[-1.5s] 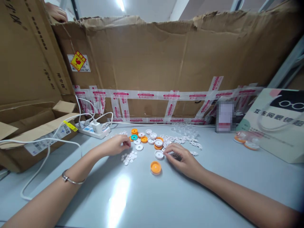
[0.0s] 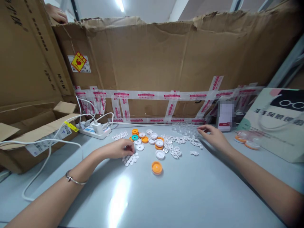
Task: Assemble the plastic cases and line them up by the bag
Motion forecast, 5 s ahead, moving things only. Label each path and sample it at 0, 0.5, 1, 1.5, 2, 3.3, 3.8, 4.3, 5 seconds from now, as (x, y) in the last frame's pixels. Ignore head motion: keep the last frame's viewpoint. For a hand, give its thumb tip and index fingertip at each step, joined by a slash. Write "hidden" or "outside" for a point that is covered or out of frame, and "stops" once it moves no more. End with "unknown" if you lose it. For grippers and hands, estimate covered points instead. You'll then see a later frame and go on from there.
small white plastic gear: hidden hidden (141, 145) (147, 148) (152, 151) hidden hidden hidden hidden
white lens holder stem: (194, 153) (192, 151) (175, 147) (165, 165) (156, 151) (159, 160) (162, 158) (162, 156) (158, 158)
white slotted lens basket: hidden hidden hidden hidden (176, 155) (165, 157) (164, 165) (165, 163) (160, 157)
left hand: (133, 153)/(134, 154) (134, 154)/(134, 154) (145, 147)/(149, 145) (159, 165)/(161, 167) (150, 152)/(151, 152) (154, 159)/(158, 160) (155, 162)/(160, 164) (155, 160)/(162, 162) (152, 157)/(153, 160)
right hand: (197, 130)/(197, 130) (193, 155)/(194, 153) (175, 147)/(174, 147) (165, 165)/(165, 162) (174, 150)/(175, 150) (166, 152)/(166, 153) (161, 152)/(160, 153) (163, 155)/(157, 151) (161, 161)/(158, 155)

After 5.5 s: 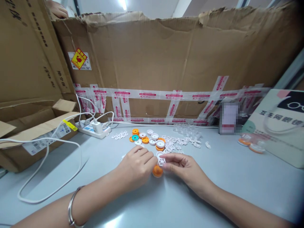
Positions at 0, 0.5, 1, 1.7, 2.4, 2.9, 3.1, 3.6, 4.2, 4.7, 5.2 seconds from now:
white slotted lens basket: (162, 162) (162, 164) (161, 164) (157, 157) (161, 162) (162, 163) (162, 164) (162, 166) (163, 164) hidden hidden
white slotted lens basket: hidden hidden hidden (179, 152) (164, 161) stops
left hand: (154, 161)/(151, 166) (154, 162)/(151, 170) (160, 166)/(162, 172) (154, 159)/(157, 159) (157, 162)/(159, 162) (157, 163)/(158, 165) (156, 162)/(156, 165) (161, 169)/(162, 173) (165, 169)/(167, 173) (160, 168)/(161, 174) (159, 167)/(160, 172)
right hand: (162, 164)/(160, 157) (162, 165)/(160, 162) (164, 164)/(160, 163) (180, 150)/(178, 150) (165, 158)/(167, 157) (167, 158)/(163, 155) (167, 159)/(161, 154) (164, 165)/(164, 164) (165, 160)/(162, 162) (163, 161)/(164, 160) (161, 164)/(161, 162)

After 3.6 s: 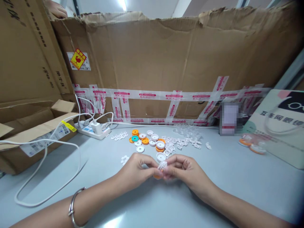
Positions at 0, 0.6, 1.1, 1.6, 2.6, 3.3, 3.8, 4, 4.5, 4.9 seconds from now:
orange round case lid: (157, 175) (157, 175) (157, 175) (157, 174) (157, 171) (156, 172) (156, 174) (153, 169) (151, 169) (149, 165)
white lens holder stem: (161, 167) (163, 165) (162, 164) (162, 165) (159, 168) (157, 169) (157, 169) (155, 164) (154, 164) (153, 161)
white slotted lens basket: (163, 165) (164, 163) (163, 163) (163, 165) (160, 166) (158, 164) (156, 163) (156, 163) (155, 163) (153, 160)
left hand: (161, 172)/(162, 175) (165, 172)/(167, 175) (160, 170)/(162, 177) (159, 169)/(161, 174) (159, 177)/(156, 169) (159, 178)/(158, 170) (158, 178)/(157, 171) (156, 173)/(155, 169) (154, 172)/(155, 168) (155, 171)/(156, 164)
right hand: (164, 168)/(165, 166) (165, 162)/(163, 164) (163, 163)/(164, 162) (162, 166)/(161, 164) (161, 167)/(161, 167) (159, 171)/(157, 173) (159, 171)/(155, 170) (162, 162)/(157, 157) (175, 125)/(174, 124) (171, 125)/(171, 121)

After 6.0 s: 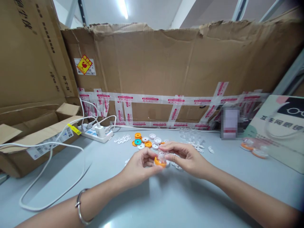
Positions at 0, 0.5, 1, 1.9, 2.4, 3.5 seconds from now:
orange round case lid: (160, 162) (156, 162) (158, 161) (158, 155) stops
white lens holder stem: (161, 157) (158, 158) (160, 156) (157, 150) stops
white slotted lens basket: (161, 155) (158, 157) (160, 154) (157, 148) stops
clear plastic case cup: (161, 155) (159, 157) (160, 155) (157, 149) stops
left hand: (164, 168)/(157, 159) (161, 165)/(157, 160) (163, 163)/(157, 153) (160, 160)/(162, 149) stops

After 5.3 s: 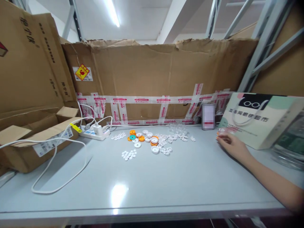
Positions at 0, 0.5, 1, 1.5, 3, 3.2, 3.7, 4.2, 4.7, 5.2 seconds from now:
teal round case lid: (133, 137) (133, 137) (133, 137) (133, 137) (133, 137) (133, 137) (132, 136) (157, 141) (155, 163) (154, 163)
right hand: (219, 139)/(220, 137) (224, 142)/(223, 140) (223, 141)/(222, 139) (221, 141)/(220, 140) (145, 135)/(144, 135) (146, 134)/(145, 134) (130, 136)/(130, 132) (163, 143)/(160, 147) (161, 162)/(158, 167) (159, 164)/(157, 169)

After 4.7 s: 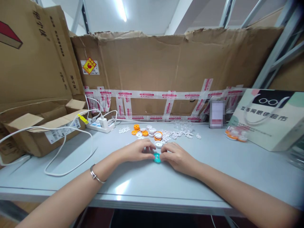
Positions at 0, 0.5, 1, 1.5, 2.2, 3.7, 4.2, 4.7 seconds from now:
left hand: (155, 158)/(157, 152) (122, 131)/(122, 132) (113, 142)/(115, 141) (114, 140)/(115, 141) (154, 153)/(155, 156) (154, 158)/(154, 156) (153, 158)/(157, 158) (153, 158)/(157, 158)
right hand: (164, 156)/(160, 160) (162, 157)/(159, 162) (163, 157)/(160, 162) (162, 163)/(155, 163) (162, 163)/(152, 161) (160, 161)/(156, 160) (160, 160)/(154, 159) (160, 160)/(153, 158)

